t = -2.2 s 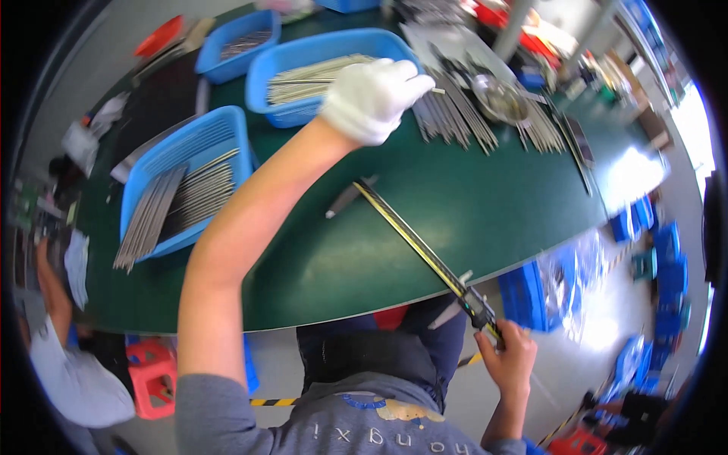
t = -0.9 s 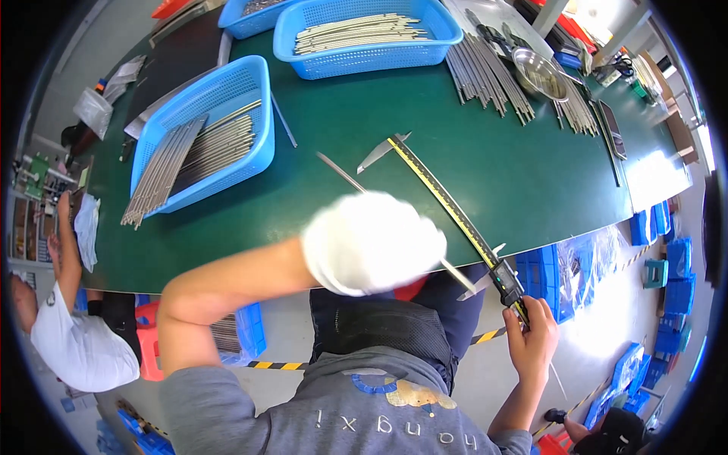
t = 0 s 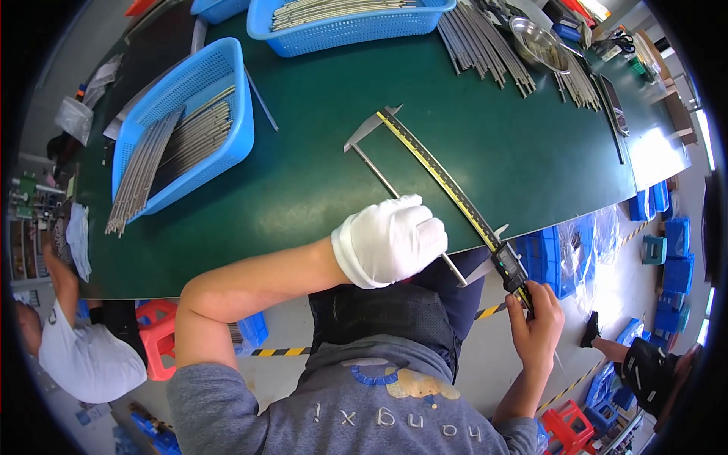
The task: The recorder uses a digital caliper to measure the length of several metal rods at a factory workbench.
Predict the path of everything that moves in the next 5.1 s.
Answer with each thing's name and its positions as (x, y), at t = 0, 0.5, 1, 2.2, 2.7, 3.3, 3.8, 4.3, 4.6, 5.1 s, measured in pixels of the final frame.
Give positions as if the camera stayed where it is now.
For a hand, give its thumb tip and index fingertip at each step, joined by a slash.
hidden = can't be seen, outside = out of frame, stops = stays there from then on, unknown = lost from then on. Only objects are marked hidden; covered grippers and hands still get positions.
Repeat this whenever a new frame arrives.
digital caliper: (462, 202) (453, 204) (447, 211) (455, 203) (463, 188) (462, 197) (463, 202) (460, 199) (461, 203) (452, 205)
thin metal rod: (411, 212) (406, 210) (400, 212) (350, 5) hidden hidden hidden hidden hidden hidden
thin metal rod: hidden hidden hidden hidden hidden (214, 74) (415, 218) (407, 210) stops
left hand: (419, 255)/(439, 243) (402, 237)/(427, 231) (401, 250)/(430, 236) (390, 9)/(393, 5) (220, 59)/(214, 60) (241, 82)/(250, 69) (420, 252)/(427, 247) (422, 246)/(415, 245) (405, 245)/(427, 237) (399, 234)/(420, 227)
right hand: (510, 299)/(526, 287) (504, 300)/(518, 286) (493, 300)/(510, 289) (495, 294)/(514, 286) (513, 287)/(529, 269) (509, 292)/(525, 274) (506, 296)/(524, 279) (507, 297)/(525, 280) (507, 301)/(525, 283) (504, 303)/(518, 283)

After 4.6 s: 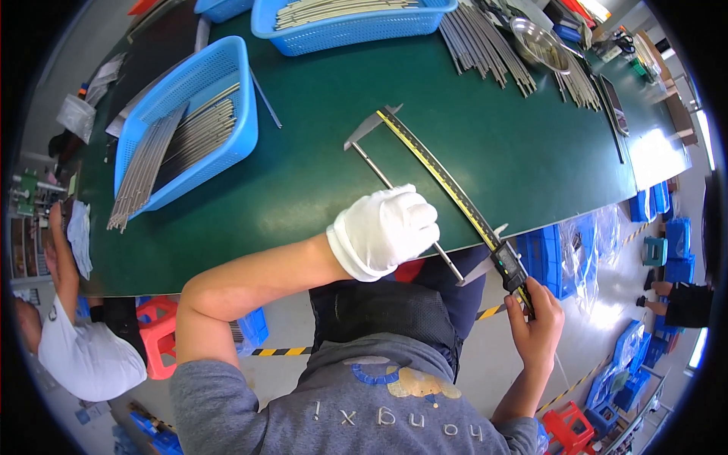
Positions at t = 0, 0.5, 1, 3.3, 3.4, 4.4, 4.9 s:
digital caliper: (462, 201) (452, 204) (446, 208) (442, 205) (435, 200) (457, 199) (456, 200)
right hand: (508, 299)/(526, 280) (504, 300)/(518, 280) (493, 299)/(510, 287) (465, 277)/(482, 262) (464, 271)/(480, 265) (507, 294)/(523, 282) (506, 297)/(522, 285)

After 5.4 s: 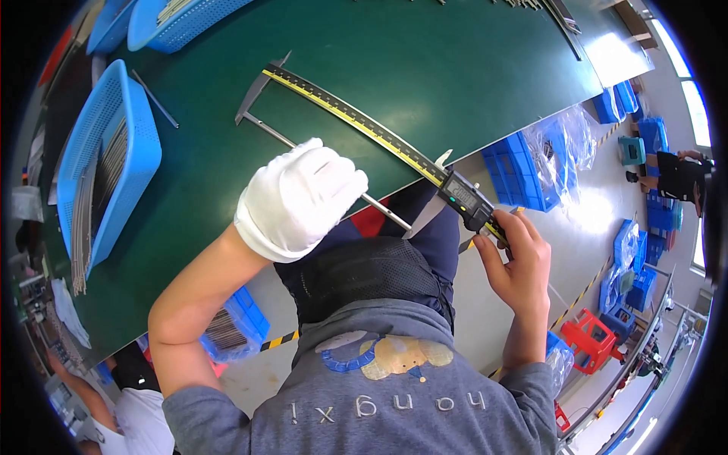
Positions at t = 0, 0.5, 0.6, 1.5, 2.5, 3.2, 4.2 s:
digital caliper: (392, 143) (389, 146) (389, 148) (383, 155) (394, 143) (393, 146) (385, 153)
left hand: (332, 198)/(361, 181) (328, 199)/(360, 181) (326, 197)/(358, 179) (355, 225)/(381, 200) (382, 219)/(393, 202) (366, 225)/(389, 207) (359, 216)/(378, 202)
right hand: (477, 238)/(493, 217) (474, 241)/(492, 223) (471, 239)/(489, 222) (458, 241)/(477, 215) (478, 240)/(491, 218) (478, 241)/(491, 218) (459, 238)/(478, 216)

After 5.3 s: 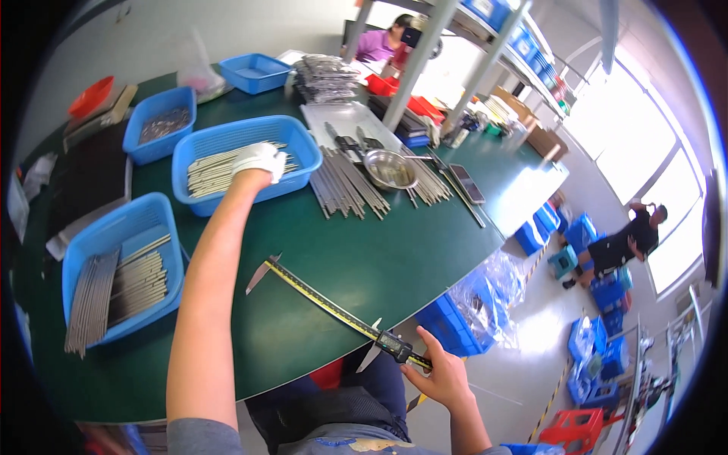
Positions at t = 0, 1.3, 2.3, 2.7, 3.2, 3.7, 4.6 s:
digital caliper: (344, 315) (339, 294) (326, 299) (349, 311) (348, 312) (341, 315) (343, 316)
thin metal rod: hidden hidden hidden (318, 334) (306, 332) stops
left hand: (284, 154)/(272, 161) (182, 172)/(172, 176) (204, 266)/(229, 256) (323, 361)/(345, 344) (320, 358)/(331, 347) (307, 353)/(323, 343) (308, 360)/(326, 346)
right hand: (401, 370)/(418, 334) (395, 346)/(407, 309) (363, 352)/(376, 314) (409, 366)/(417, 349) (414, 369)/(424, 352) (409, 376)/(418, 358) (416, 379)/(422, 362)

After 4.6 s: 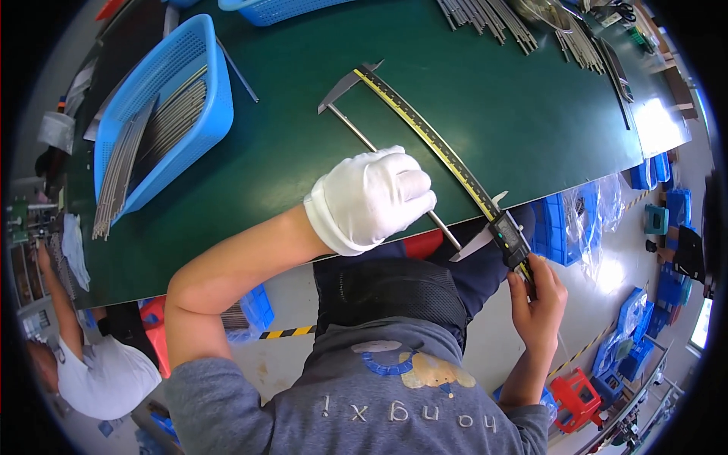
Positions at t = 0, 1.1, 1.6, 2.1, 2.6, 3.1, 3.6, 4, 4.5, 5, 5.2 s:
digital caliper: (453, 164) (440, 167) (440, 174) (448, 168) (445, 164) (440, 174) (439, 173) (440, 169) (444, 163) (446, 167) (446, 170)
left hand: (396, 213)/(425, 200) (380, 199)/(418, 193) (387, 212)/(419, 196) (397, 209)/(428, 200) (395, 204)/(417, 195) (389, 221)/(423, 202) (388, 226)/(423, 201) (390, 205)/(410, 196) (387, 208)/(419, 195) (393, 203)/(412, 194) (386, 202)/(412, 194)
right hand: (512, 277)/(527, 258) (499, 272)/(517, 258) (489, 278)/(511, 256) (503, 275)/(521, 261) (505, 272)/(521, 258) (488, 278)/(510, 256) (484, 276)/(508, 257) (494, 269)/(515, 260) (503, 273)/(521, 261) stops

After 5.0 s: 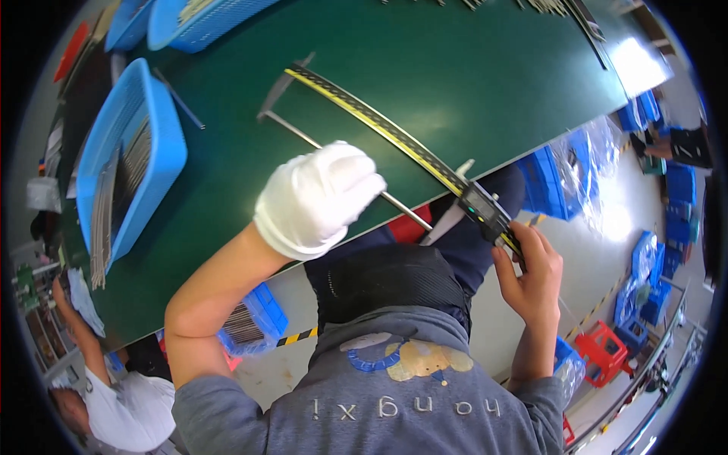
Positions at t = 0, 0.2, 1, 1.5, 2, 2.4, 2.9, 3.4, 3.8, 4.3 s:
digital caliper: (412, 147) (412, 150) (399, 159) (405, 143) (393, 141) (396, 140) (396, 137) (409, 137) (425, 136) (425, 139)
thin metal rod: (349, 168) (348, 167) (341, 178) (347, 175) outside hidden hidden hidden hidden hidden
thin metal rod: hidden hidden hidden hidden hidden hidden hidden (195, 131) (361, 172) (359, 165)
left hand: (358, 197)/(373, 185) (350, 198)/(373, 185) (357, 219)/(378, 191) (394, 232)/(398, 225) outside (216, 8)/(214, 15) (124, 162)/(125, 159) (218, 142)/(234, 117) (381, 206)/(392, 197) (378, 205)/(399, 189)
right hand: (493, 248)/(509, 229) (491, 246)/(507, 228) (474, 252)/(497, 235) (483, 239)/(503, 225) (472, 231)/(491, 216) (473, 228)/(490, 213) (474, 225)/(488, 198) (488, 223)/(503, 207) (501, 229)/(517, 215) (502, 238)/(516, 219)

